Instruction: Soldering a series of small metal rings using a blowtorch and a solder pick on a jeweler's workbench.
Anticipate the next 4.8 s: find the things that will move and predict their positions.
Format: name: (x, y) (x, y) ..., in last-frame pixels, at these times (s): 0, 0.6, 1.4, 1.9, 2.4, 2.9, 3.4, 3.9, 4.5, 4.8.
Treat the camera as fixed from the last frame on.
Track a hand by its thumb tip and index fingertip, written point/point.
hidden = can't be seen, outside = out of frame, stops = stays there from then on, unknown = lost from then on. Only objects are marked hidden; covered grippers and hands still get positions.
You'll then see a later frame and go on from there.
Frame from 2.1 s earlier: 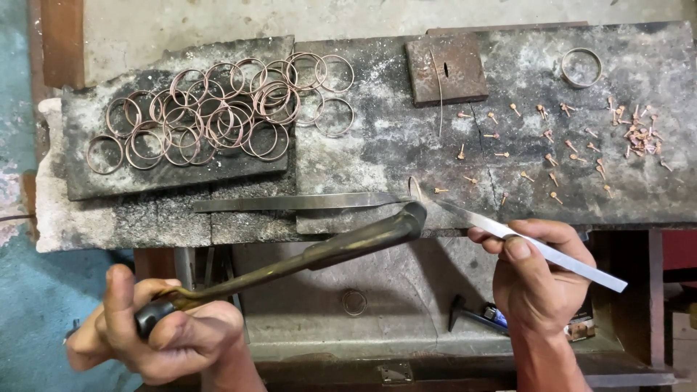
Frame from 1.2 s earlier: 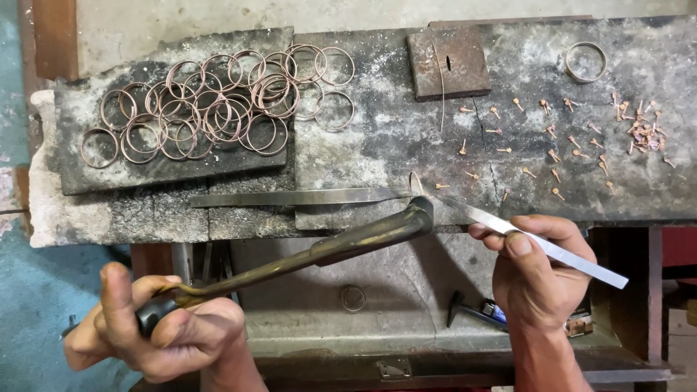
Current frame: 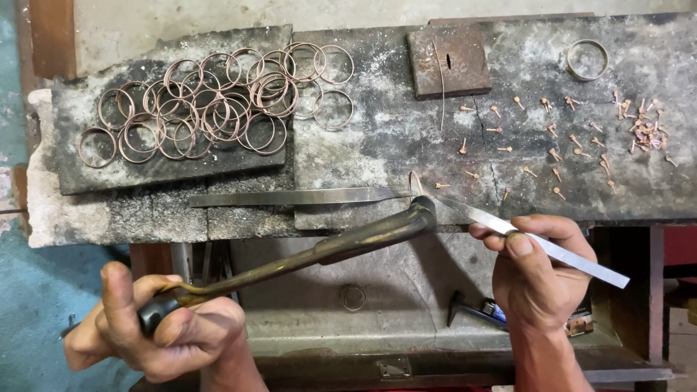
brass blowtorch: (281, 266) (282, 266) (269, 256) (168, 105) (399, 93) (389, 76) (394, 79) (398, 81) (404, 86) (394, 86)
long straight steel tweezers: (531, 240) (531, 240) (533, 241) (516, 254) (520, 259) (479, 285) (498, 320) (532, 246) (538, 264) (578, 230)
left hand: (165, 326)/(109, 270) (167, 328)/(111, 269) (151, 326)/(94, 271) (116, 233)/(74, 213) (375, 201)/(322, 188) (324, 176)/(316, 189) (320, 180)/(316, 194) (319, 184)/(313, 195) (318, 181)/(314, 194) (323, 194)/(304, 188)
right hand: (517, 239)/(523, 224) (516, 241)/(523, 224) (523, 238)/(523, 225) (477, 241)/(489, 229) (474, 233)/(482, 221) (457, 256)/(461, 247) (475, 292)/(480, 284) (498, 230)/(491, 219) (509, 243)/(499, 227) (533, 197)/(542, 182)

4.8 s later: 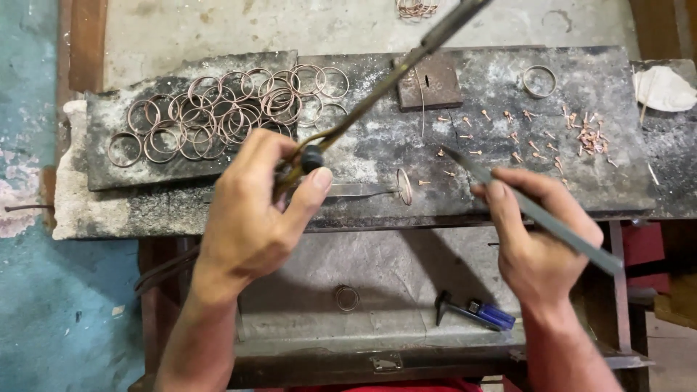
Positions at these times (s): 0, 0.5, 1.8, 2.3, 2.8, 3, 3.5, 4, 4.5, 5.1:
brass blowtorch: (379, 91) (259, 153) (309, 228) (281, 241) (228, 219) (230, 220) (244, 213) (275, 228) (288, 238) (290, 236)
long straight steel tweezers: (530, 208) (515, 152) (542, 239) (526, 228) (490, 238) (465, 237) (502, 255) (526, 231) (509, 229) (510, 228)
thin solder wire: (423, 105) (422, 100) hidden hidden hidden hidden (442, 135) (453, 155) stops
left hand: (323, 175)/(306, 176) (206, 249)/(172, 226) (235, 269)/(204, 245) (186, 288)/(134, 247) (139, 288)/(97, 244) (138, 289)/(107, 244) (152, 280)/(122, 233) (179, 281)/(139, 239) (188, 283)/(146, 240) (192, 282)/(148, 238)
right hand: (494, 183)/(501, 171) (471, 133)/(471, 126) (512, 229)/(525, 223) (498, 221)/(507, 210) (463, 213)/(472, 200) (442, 205)/(445, 197) (479, 224)/(490, 211) (511, 225)/(520, 211) (491, 228)/(506, 215) (494, 229)/(506, 216)

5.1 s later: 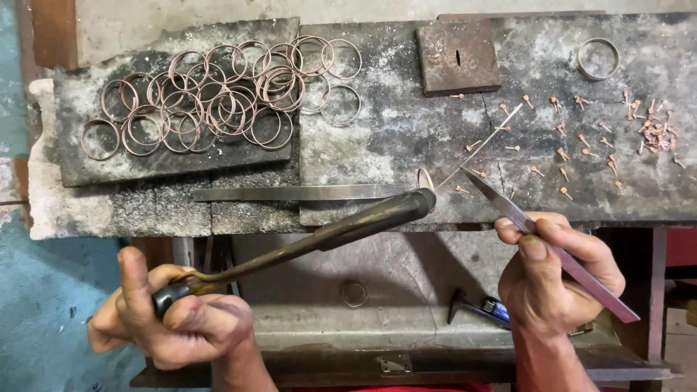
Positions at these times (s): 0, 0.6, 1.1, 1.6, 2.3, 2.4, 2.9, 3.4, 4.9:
brass blowtorch: (291, 249) (291, 249) (293, 248) (246, 220) (258, 229) (249, 231) (244, 228) (232, 235) (338, 97)
long straight steel tweezers: (549, 243) (549, 243) (547, 244) (586, 176) (560, 269) (575, 275) (564, 271) (551, 243) (521, 268)
thin solder wire: (479, 146) (476, 148) (473, 148) (466, 96) (455, 95) stops
small copper pin: (461, 189) (461, 189) (461, 189) (461, 189) (461, 189) (461, 189) (468, 190) (426, 193) hidden
left hand: (174, 313)/(123, 256) (176, 310)/(127, 252) (178, 307)/(132, 250) (144, 306)/(99, 248) (155, 305)/(124, 247) (154, 309)/(115, 253) (159, 298)/(122, 272) (148, 296)/(128, 271) (310, 182)/(289, 187)
right hand: (528, 242)/(545, 227) (529, 243)/(546, 229) (525, 238)/(540, 226) (530, 147)/(538, 135) (537, 259)/(550, 249) (545, 256)/(562, 248) (528, 249)/(539, 240) (497, 234)/(508, 222) (509, 255)/(507, 240)

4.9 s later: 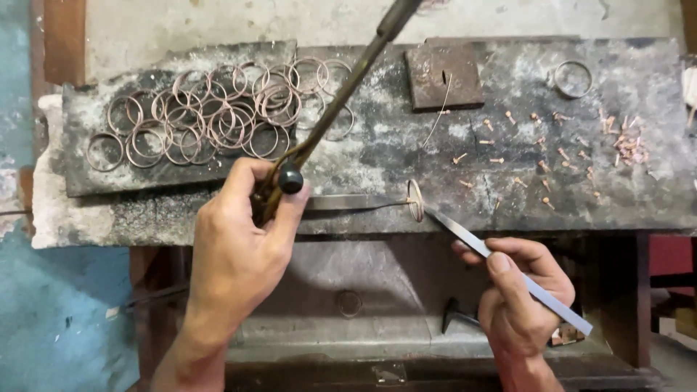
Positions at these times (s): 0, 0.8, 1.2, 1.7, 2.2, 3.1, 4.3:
brass blowtorch: (332, 109) (398, 113) (397, 112) (384, 105) (215, 124) (265, 252) (282, 253)
long straight steel tweezers: (509, 271) (506, 262) (510, 256) (496, 273) (482, 295) (524, 275) (509, 258)
small copper pin: hidden hidden hidden hidden (404, 230) (434, 206) hidden
left hand: (306, 188)/(286, 193) (346, 222)/(317, 188) (343, 219)/(316, 187) (342, 220)/(302, 187) (184, 238)/(145, 226) (132, 308)/(108, 247) (163, 303)/(130, 238)
right hand: (496, 258)/(495, 245) (487, 246)/(484, 242) (482, 238)/(480, 234) (480, 260)/(484, 248) (468, 293)/(473, 281) (504, 269)/(508, 255) (492, 257)/(502, 244)

